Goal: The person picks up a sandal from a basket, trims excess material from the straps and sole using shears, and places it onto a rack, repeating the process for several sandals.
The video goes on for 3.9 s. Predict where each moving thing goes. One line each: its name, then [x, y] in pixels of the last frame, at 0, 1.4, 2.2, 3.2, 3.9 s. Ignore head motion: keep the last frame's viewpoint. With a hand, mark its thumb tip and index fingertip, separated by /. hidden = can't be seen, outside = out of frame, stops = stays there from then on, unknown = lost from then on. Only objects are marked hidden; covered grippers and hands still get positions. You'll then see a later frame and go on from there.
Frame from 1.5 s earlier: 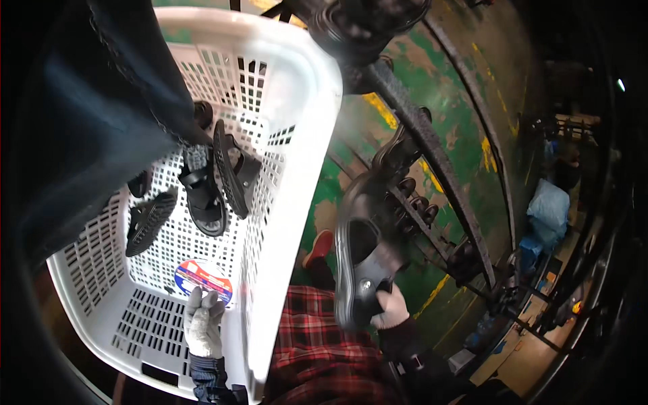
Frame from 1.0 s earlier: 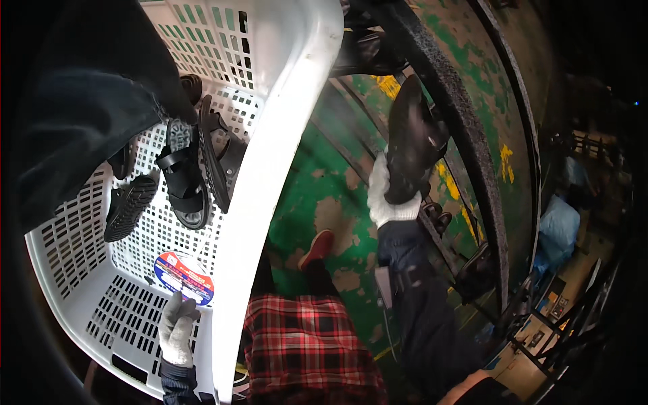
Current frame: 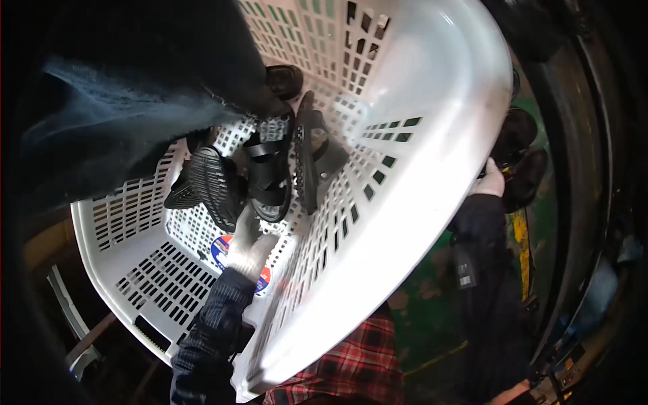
black sandal: [268, 170] [404, 329] [273, 304] [230, 296] hidden

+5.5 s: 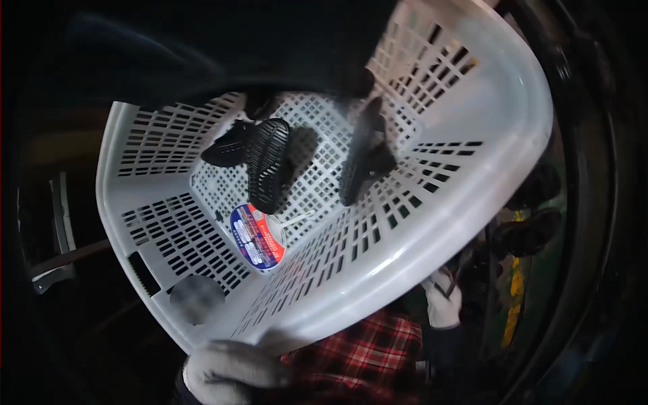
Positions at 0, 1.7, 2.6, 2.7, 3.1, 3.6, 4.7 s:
red-handled shears: [446, 286] hidden outside [500, 396] [538, 370] [587, 321] hidden
black sandal: [267, 164] hidden outside [447, 376] [595, 176] [615, 187] [615, 187]
black sandal: [227, 147] [227, 147] [227, 147] [227, 147] [227, 147] [233, 176] hidden
right hand: [423, 283]/[427, 262] outside outside outside/[480, 377] [593, 207]/[588, 194] [523, 329]/[535, 299] unknown

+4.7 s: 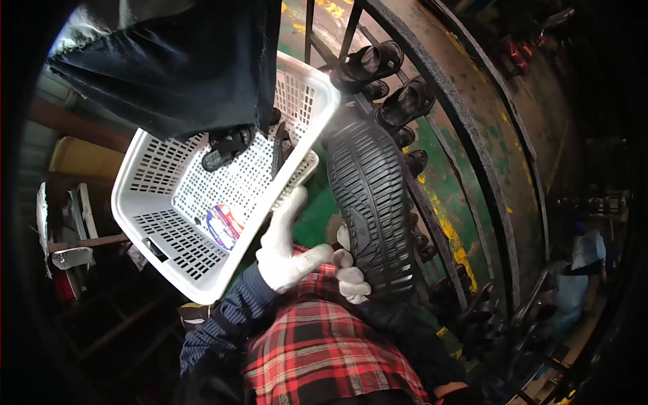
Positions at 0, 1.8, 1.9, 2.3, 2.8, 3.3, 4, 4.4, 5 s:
red-handled shears: hidden [433, 239] [412, 238] [384, 256] [359, 186] [348, 180] [314, 161] [318, 165] [287, 187]
black sandal: [371, 202] [314, 220] [318, 220] [325, 236] [342, 186] hidden hidden hidden hidden
black sandal: [228, 147] [228, 147] [228, 147] [228, 147] [228, 147] [228, 147] [268, 158] [259, 216] hidden
left hand: [323, 248]/[303, 196] [289, 230]/[328, 193] [294, 230]/[332, 195] [307, 234]/[329, 212] [295, 253]/[311, 239] [232, 196]/[220, 178] [271, 193]/[267, 165] unknown
right hand: [376, 234]/[347, 246] [375, 262]/[381, 233] [369, 258]/[372, 232] [362, 277]/[361, 252] [340, 194]/[341, 188] [336, 195]/[336, 192] [281, 177]/[298, 153] [288, 207]/[293, 166] [310, 198]/[305, 170]

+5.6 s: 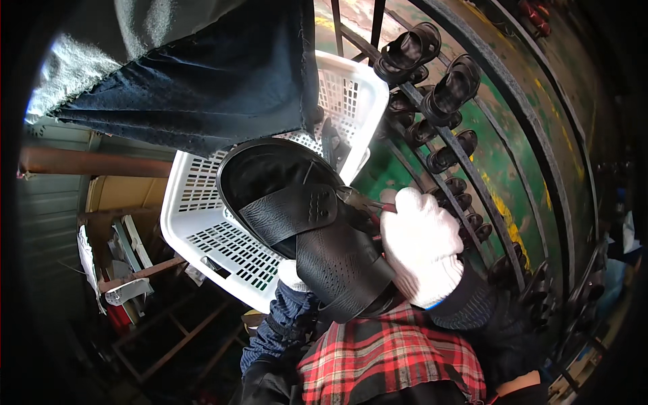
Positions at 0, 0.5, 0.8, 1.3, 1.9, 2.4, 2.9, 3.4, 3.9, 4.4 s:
red-handled shears: [367, 206] [426, 194] hidden hidden hidden hidden hidden [490, 206] [428, 207] [382, 176]
black sandal: hidden hidden [306, 211] [396, 172] [390, 199] [436, 203] [458, 134] [480, 150] stops
black sandal: [332, 144] [332, 144] [332, 144] [332, 144] [332, 144] [332, 144] [332, 144] [332, 144] [332, 151] [339, 180]
right hand: [392, 217]/[400, 206] [396, 235]/[373, 198] [405, 275]/[388, 243] [402, 225]/[386, 239] [413, 243]/[401, 225] [432, 254]/[439, 228] [457, 174]/[472, 156] [469, 203]/[484, 197] [403, 216]/[417, 204] [357, 214]/[359, 187]

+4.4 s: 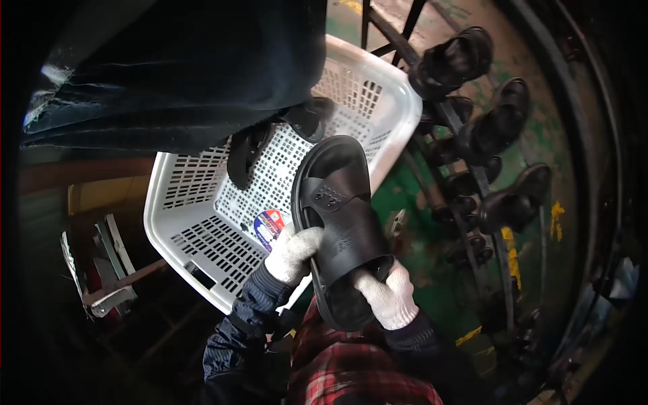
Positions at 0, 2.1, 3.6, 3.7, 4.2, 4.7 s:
red-handled shears: [395, 231] hidden hidden hidden hidden [498, 363]
black sandal: [340, 231] [407, 21] [426, 16] stops
black sandal: [303, 122] [303, 122] [372, 189] [425, 209] [456, 214] [393, 212]
left hand: [316, 238]/[323, 217] [237, 230]/[250, 219] [360, 369]/[375, 367] [367, 368]/[381, 362] [393, 338]/[408, 319] [344, 306]/[402, 257]
right hand: [356, 276]/[363, 239] [416, 44]/[419, 26] [391, 288]/[376, 272] [432, 288]/[395, 286] [465, 305]/[439, 326] [435, 388]/[460, 352]

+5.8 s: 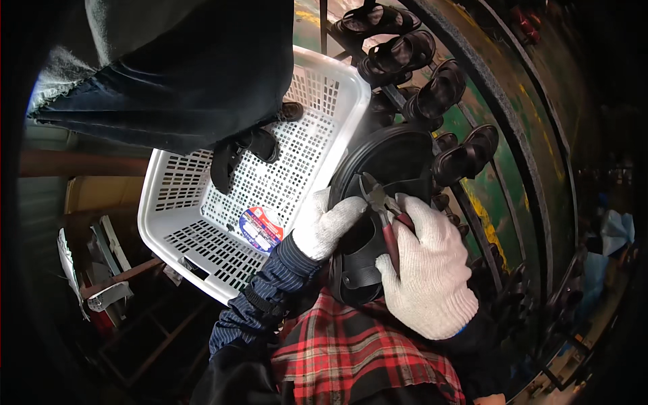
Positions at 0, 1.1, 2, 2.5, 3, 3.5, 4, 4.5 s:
red-handled shears: [385, 213] [432, 202] [348, 232] [344, 234] [403, 241] [388, 212] [373, 187] [360, 165]
black sandal: [435, 93] [435, 93] [435, 93] [435, 93] [435, 93] [448, 108] [450, 120] hidden
black sandal: [380, 208] [376, 214] [360, 214] [357, 218] [350, 223] [351, 167] [437, 96] hidden
left hand: [362, 204]/[372, 180] [356, 208]/[366, 205] [339, 226]/[336, 215] [336, 226]/[339, 213] [333, 237]/[344, 218] [351, 142]/[334, 107] [407, 85]/[407, 72] [258, 158]/[249, 150]
right hand: [388, 262]/[390, 221] [400, 244]/[403, 213] [371, 274]/[367, 235] [365, 265]/[362, 245] [376, 269]/[390, 228] [455, 116]/[459, 114] [460, 148]/[468, 140] [341, 180]/[341, 163]

